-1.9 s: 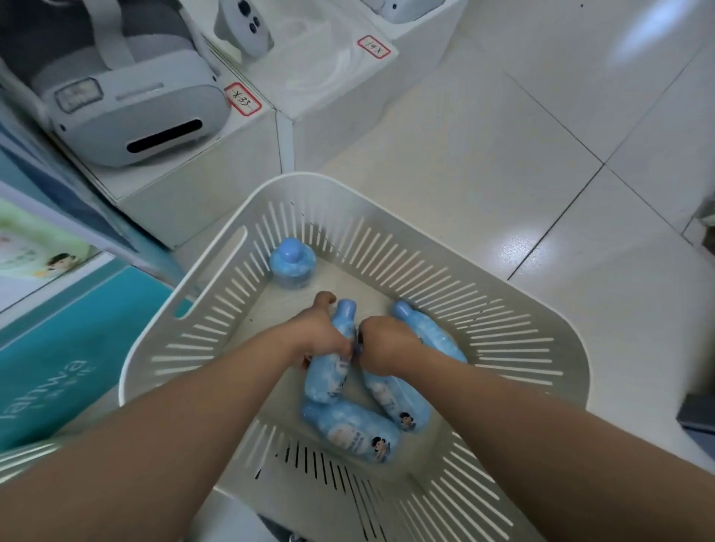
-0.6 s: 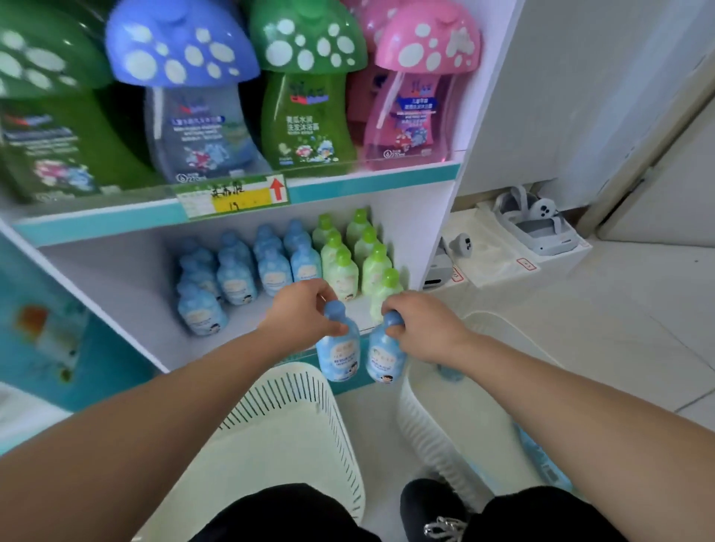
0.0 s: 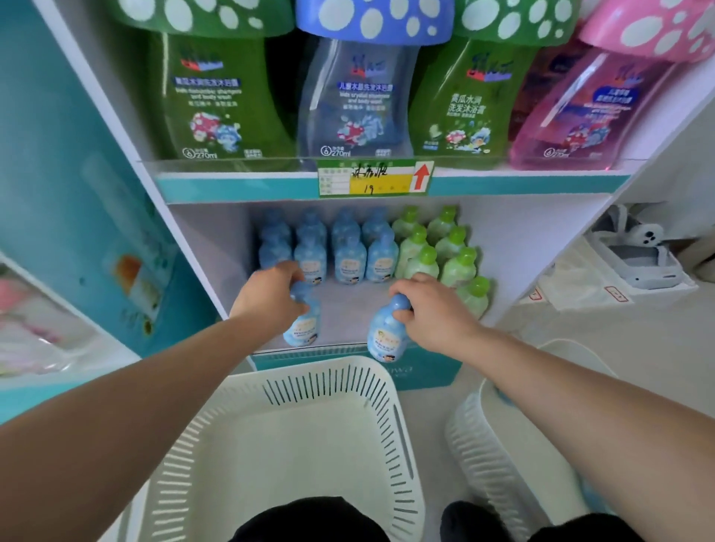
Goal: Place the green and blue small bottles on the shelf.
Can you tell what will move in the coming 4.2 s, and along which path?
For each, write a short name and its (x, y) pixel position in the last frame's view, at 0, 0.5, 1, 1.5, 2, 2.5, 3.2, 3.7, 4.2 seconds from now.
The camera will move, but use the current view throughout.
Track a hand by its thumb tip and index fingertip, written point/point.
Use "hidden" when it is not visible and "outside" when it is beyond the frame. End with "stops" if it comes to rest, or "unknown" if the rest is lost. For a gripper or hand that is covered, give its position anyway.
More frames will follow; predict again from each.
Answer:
small blue bottle: (302, 318) (281, 312) (280, 315) (283, 314) (282, 314) (286, 319) (278, 315) stops
small blue bottle: (389, 332) (369, 321) (348, 305) (314, 288) (309, 286) (314, 283) stops
small blue bottle: (608, 516) (608, 516) (608, 516) (608, 516) (608, 516) (608, 516) (608, 516) (608, 516) (634, 529)
left hand: (302, 305)/(300, 287) (266, 290)/(271, 276) (264, 289)/(265, 263) (265, 298)/(271, 277) (266, 300)/(275, 276) (280, 295)/(285, 275) (464, 334)/(471, 314) (540, 420)/(543, 412) (523, 493)/(522, 479)
right hand: (397, 307)/(391, 294) (375, 297)/(367, 280) (353, 281)/(346, 266) (323, 266)/(315, 257) (312, 260)/(302, 249) (327, 272)/(320, 253) (559, 384)/(547, 380) (590, 470)/(589, 456) (585, 479)/(582, 453)

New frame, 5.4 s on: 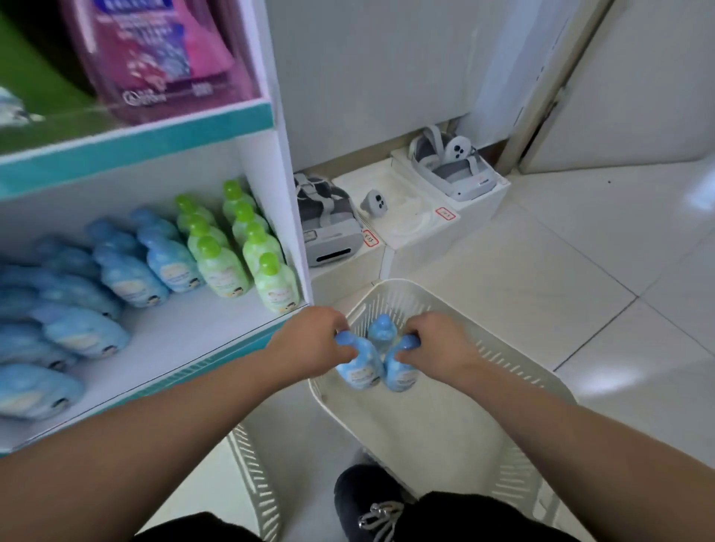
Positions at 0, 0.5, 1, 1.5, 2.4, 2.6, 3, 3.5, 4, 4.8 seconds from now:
small blue bottle: (359, 361) (203, 350) (115, 309) (126, 310) (121, 305) stops
small blue bottle: (401, 364) (263, 359) (193, 344) (200, 346) (149, 297) (150, 295) (166, 288) stops
small blue bottle: (382, 331) (382, 331) (382, 331) (382, 331) (382, 331) (382, 331) (382, 331) (382, 331) (382, 331) (382, 346)
left hand: (354, 345)/(348, 335) (199, 317)/(193, 313) (106, 282)/(98, 288) (127, 290)/(108, 290) (120, 310)/(115, 285) (126, 358)/(118, 332) (129, 356)/(129, 339) (154, 345)/(156, 328) (317, 331)/(318, 320) (379, 334)/(392, 323)
right hand: (400, 353)/(408, 348) (273, 332)/(288, 324) (202, 327)/(215, 313) (204, 332)/(213, 314) (140, 281)/(156, 264) (140, 278)/(155, 262) (152, 268)/(162, 251) (150, 273)/(157, 250) (371, 325)/(370, 324) (392, 341)/(390, 328)

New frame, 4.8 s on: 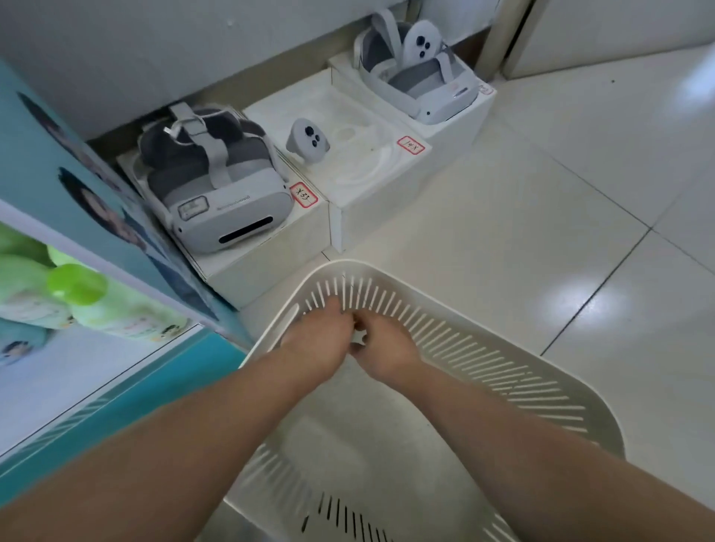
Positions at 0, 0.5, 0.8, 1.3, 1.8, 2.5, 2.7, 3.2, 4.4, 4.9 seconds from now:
small blue bottle: (334, 350) (340, 357) (322, 353) (101, 391) outside outside outside outside outside outside
left hand: (329, 336)/(346, 315) (314, 342)/(347, 341) (307, 340)/(335, 301) outside outside outside outside outside outside outside
right hand: (348, 341)/(346, 321) (342, 385)/(334, 332) (314, 398)/(320, 333) (75, 503)/(75, 383) outside outside outside outside outside outside

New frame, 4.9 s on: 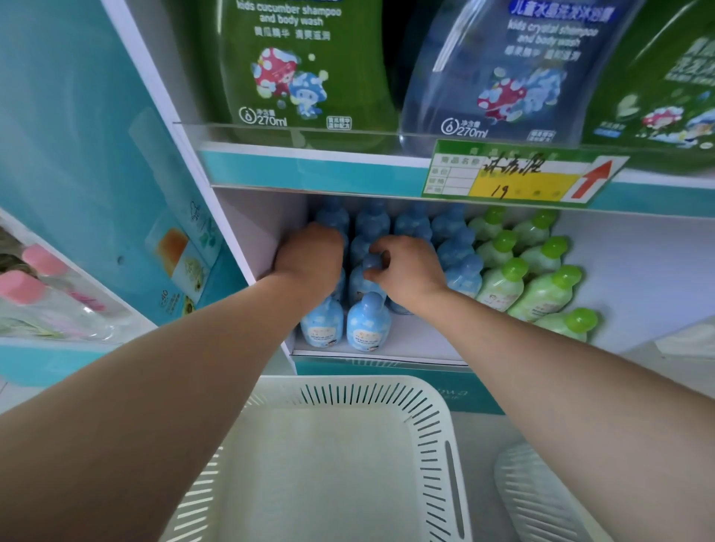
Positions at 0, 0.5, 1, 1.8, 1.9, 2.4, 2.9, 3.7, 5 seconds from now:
left hand: (318, 250)/(321, 245) (323, 248)/(322, 245) (325, 250)/(322, 246) (330, 240)/(331, 235) (331, 243)/(332, 236) (425, 266)/(422, 252) (427, 263)/(426, 251) (420, 234)/(424, 230) (521, 269)/(511, 255)
right hand: (367, 266)/(369, 253) (366, 267)/(367, 257) (367, 261)/(374, 262) (381, 227)/(373, 231) (384, 226)/(376, 228) (468, 265)/(466, 254) (466, 269)/(464, 254) (470, 231)/(466, 219) (581, 263)/(563, 259)

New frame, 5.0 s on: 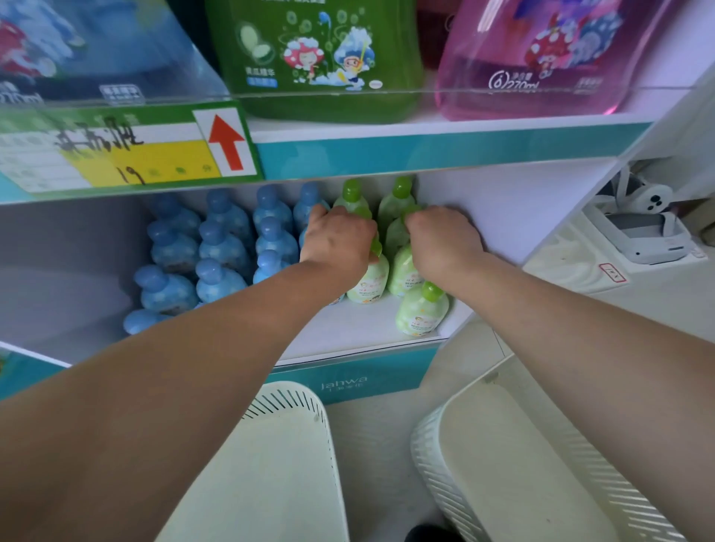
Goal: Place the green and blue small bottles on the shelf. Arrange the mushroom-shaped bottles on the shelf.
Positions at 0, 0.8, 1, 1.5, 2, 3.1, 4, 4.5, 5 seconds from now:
left hand: (376, 247)/(368, 233) (375, 254)/(369, 236) (368, 255)/(361, 243) (362, 252)/(360, 232) (353, 219)/(357, 209) (351, 237)/(359, 228) (335, 266)/(336, 259) (300, 304)/(310, 277) unknown
right hand: (427, 231)/(416, 228) (442, 275)/(425, 273) (445, 272)/(427, 271) (424, 278)/(424, 264) (415, 215)/(406, 211) (428, 286)/(420, 273) (419, 295)/(417, 267) (486, 288)/(481, 250) unknown

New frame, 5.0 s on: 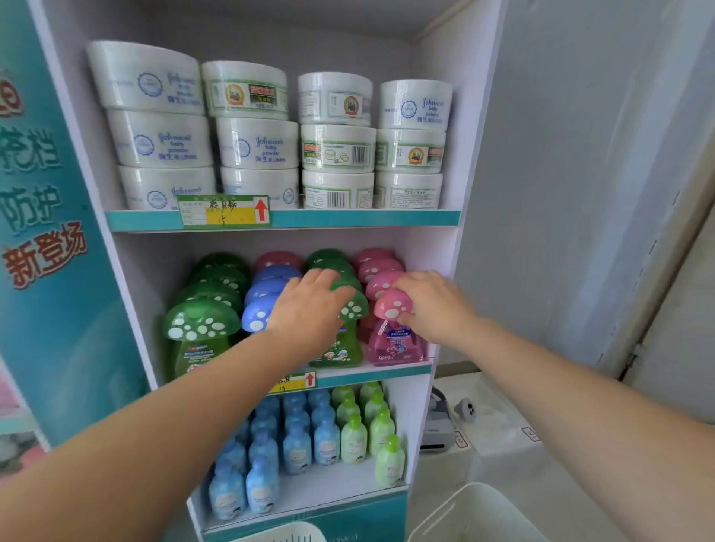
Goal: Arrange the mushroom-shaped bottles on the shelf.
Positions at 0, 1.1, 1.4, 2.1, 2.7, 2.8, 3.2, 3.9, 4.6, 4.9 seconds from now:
left hand: (342, 315)/(351, 287) (349, 319)/(341, 282) (356, 279)/(341, 269) (334, 287)/(319, 276) (322, 266)/(322, 256) (324, 269)/(319, 261) (324, 267)/(312, 264) (234, 281)/(235, 274) (199, 335)/(209, 293) (200, 332)/(212, 292)
right hand: (395, 317)/(393, 290) (402, 318)/(388, 285) (390, 294)/(386, 281) (381, 285)/(379, 268) (381, 261)/(377, 253) (379, 262)/(375, 252) (377, 265)/(371, 255) (273, 319)/(277, 295) (274, 324)/(267, 286) (276, 325)/(270, 290)

